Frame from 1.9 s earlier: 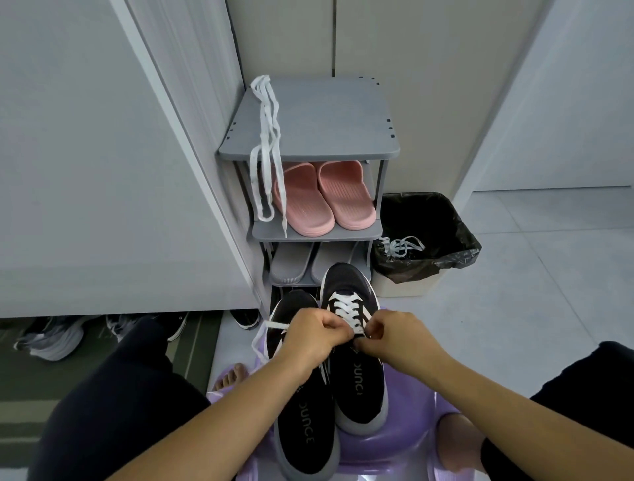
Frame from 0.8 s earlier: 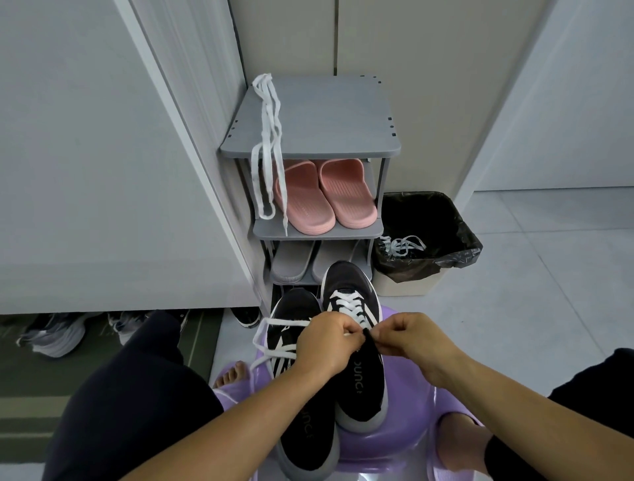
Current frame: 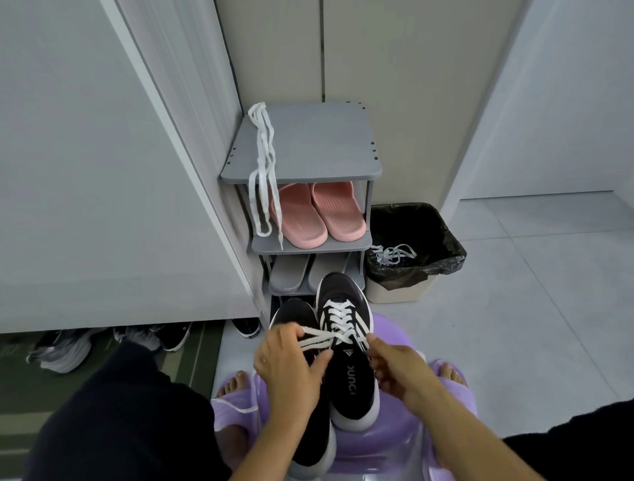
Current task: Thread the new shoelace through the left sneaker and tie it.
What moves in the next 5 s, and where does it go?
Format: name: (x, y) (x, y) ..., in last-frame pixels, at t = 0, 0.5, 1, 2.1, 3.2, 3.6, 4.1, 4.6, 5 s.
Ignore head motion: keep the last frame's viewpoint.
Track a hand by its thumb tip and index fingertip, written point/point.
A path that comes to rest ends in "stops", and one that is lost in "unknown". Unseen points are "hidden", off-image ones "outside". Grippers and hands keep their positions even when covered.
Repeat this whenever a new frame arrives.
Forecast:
left hand: (333, 360)/(306, 336) (334, 347)/(313, 338) (327, 342)/(323, 343) (320, 327)/(322, 333) (332, 306)/(334, 301) (334, 318)/(337, 313) (330, 313)/(332, 312) (335, 325)/(340, 318) (335, 319)/(337, 317)
right hand: (364, 336)/(365, 358) (418, 323)/(414, 333) (422, 335)/(421, 350) (370, 334)/(372, 342) (352, 307)/(350, 304) (348, 319)/(344, 314) (353, 315)/(352, 314) (348, 327)/(344, 322) (353, 326)/(351, 322)

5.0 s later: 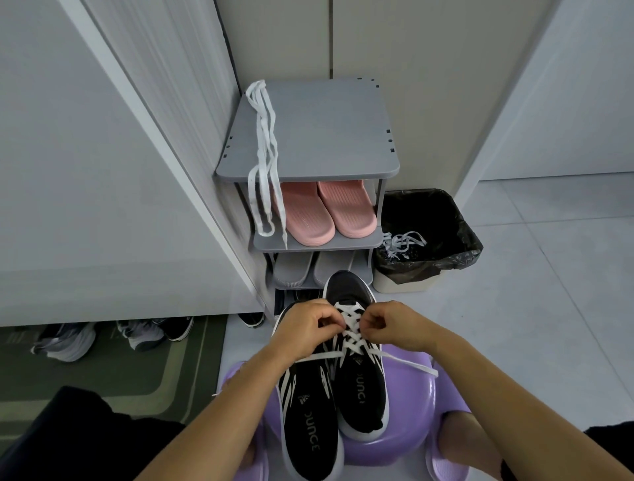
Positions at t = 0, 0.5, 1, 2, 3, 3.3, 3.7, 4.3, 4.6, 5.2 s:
black sneaker with white stripes: (357, 356) (357, 356) (357, 356) (357, 356) (357, 356) (355, 357) (356, 356) (356, 356) (356, 356) (379, 339)
white flat shoelace: (352, 332) (352, 331) (349, 330) (350, 328) (348, 330) (349, 330) (350, 331) (351, 330) (351, 330) (386, 326)
left hand: (344, 326)/(345, 324) (343, 326)/(339, 324) (338, 334)/(339, 333) (344, 343)/(346, 338) (339, 337)/(338, 335) (343, 364)/(336, 349) (346, 359)/(338, 346) (339, 366)/(334, 329) (345, 362)/(328, 352) (386, 396)/(363, 334)
right hand: (362, 334)/(360, 331) (368, 334)/(363, 333) (361, 340)/(360, 334) (362, 346)/(361, 342) (364, 342)/(365, 342) (367, 359)/(370, 347) (369, 353)/(378, 361) (367, 362)/(372, 339) (363, 360)/(375, 338) (412, 369)/(400, 318)

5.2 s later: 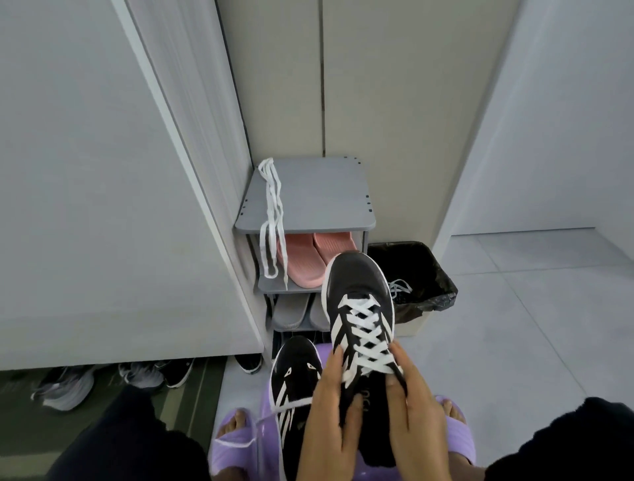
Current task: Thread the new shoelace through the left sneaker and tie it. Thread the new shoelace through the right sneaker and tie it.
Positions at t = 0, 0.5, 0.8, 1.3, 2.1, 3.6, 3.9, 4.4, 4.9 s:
black sneaker with white stripes: (363, 352) (353, 182) (339, 186) stops
black sneaker with white stripes: (294, 407) (294, 407) (294, 407) hidden hidden (345, 415) stops
white flat shoelace: (366, 337) (352, 151) (335, 157) (332, 160) (341, 205) (355, 205) stops
white flat shoelace: (272, 218) (272, 218) (272, 218) (272, 218) (272, 218) (378, 339) (376, 353) (377, 371) (357, 348)
left hand: (367, 395)/(349, 344) (344, 193)/(337, 169) (325, 173)/(324, 172) (320, 168)/(308, 180) (320, 207)/(315, 195) (363, 411)/(341, 376) (342, 324)/(345, 323) (353, 327)/(355, 326) (342, 346)/(345, 343)
right hand: (386, 370)/(376, 331) (372, 197)/(360, 178) (356, 179)/(351, 181) (355, 174)/(359, 188) (340, 225)/(341, 220) (363, 323)/(358, 328) (353, 331)/(353, 337) (354, 326)/(354, 328) (359, 334)/(358, 340)

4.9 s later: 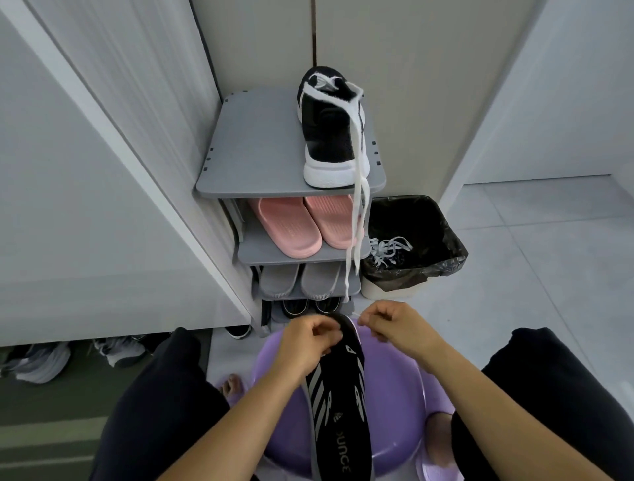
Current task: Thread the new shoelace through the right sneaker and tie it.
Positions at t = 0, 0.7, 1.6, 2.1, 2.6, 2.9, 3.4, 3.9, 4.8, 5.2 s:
white flat shoelace: (355, 321) (359, 318) (356, 344) (363, 316) (352, 348) (329, 346) (343, 347) (331, 350) (364, 326) (368, 326)
left hand: (340, 331)/(343, 328) (342, 350)/(346, 339) (348, 348)/(350, 341) (352, 352)/(353, 345) (333, 343)/(333, 343) (288, 331)/(288, 336) (332, 325)/(329, 325) (319, 361)/(320, 345) (312, 359)/(323, 345) (316, 362)/(325, 352)
right hand: (360, 318)/(359, 325) (358, 331)/(354, 332) (360, 342)/(358, 344) (358, 339)/(351, 347) (356, 350)/(367, 338) (344, 345)/(344, 325) (335, 329)/(335, 335) (340, 347)/(337, 351) (335, 347)/(333, 353) (329, 351)/(326, 363)

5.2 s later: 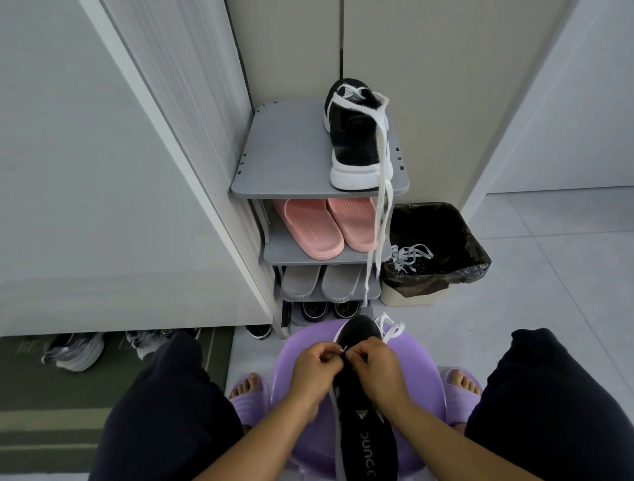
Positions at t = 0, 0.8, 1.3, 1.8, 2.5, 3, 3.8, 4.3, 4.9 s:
white flat shoelace: (387, 328) (347, 357) (352, 356) (338, 353) (345, 353) (355, 357) (363, 356) (359, 357) (368, 357)
left hand: (336, 361)/(345, 352) (309, 344)/(302, 328) (338, 358)/(333, 363) (234, 318)/(236, 323) (307, 339)/(310, 342) (345, 347)/(346, 366) (342, 347)/(339, 354) (328, 339)/(328, 356) (349, 336)/(344, 350)
right hand: (348, 351)/(346, 362) (362, 370)/(376, 361) (359, 366)/(375, 358) (395, 375)/(399, 376) (396, 376)/(393, 370) (375, 336)/(398, 358) (368, 373)/(400, 346) (376, 340)/(404, 363) (391, 336)/(390, 340)

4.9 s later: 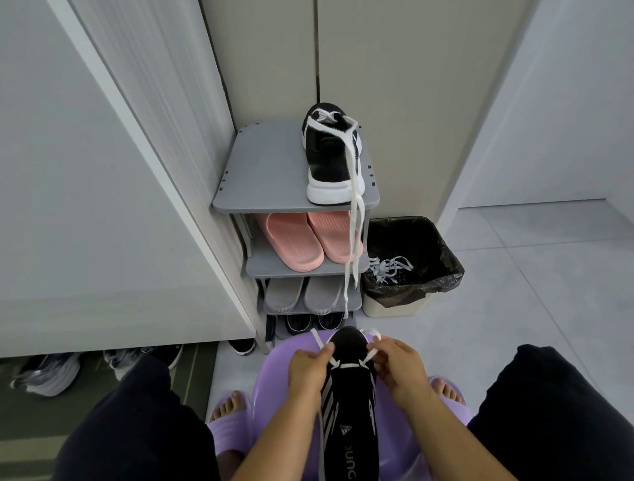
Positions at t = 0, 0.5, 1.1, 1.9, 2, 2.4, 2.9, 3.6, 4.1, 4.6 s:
black sneaker with white stripes: (349, 407) (349, 407) (349, 407) (349, 407) (349, 407) (356, 409) (350, 412) (347, 438) stops
white flat shoelace: (349, 365) (349, 361) (362, 307) (362, 288) (362, 298) (356, 362) (334, 358) (360, 288) (369, 266) (366, 264)
left hand: (330, 345)/(325, 360) (339, 336)/(334, 333) (353, 215)/(339, 202) (335, 320)/(335, 303) (340, 374)/(332, 370) (341, 352)/(336, 363) (313, 318)/(311, 317) (344, 196)/(340, 182) (360, 106)/(357, 82) (347, 84)/(339, 58)
right hand: (371, 344)/(369, 347) (372, 321)/(367, 323) (376, 228)/(357, 233) (367, 236)/(367, 242) (384, 271)/(380, 249) (352, 378)/(370, 364) (360, 350)/(375, 370) (377, 192)/(365, 207) (392, 95)/(365, 119) (349, 135)/(355, 132)

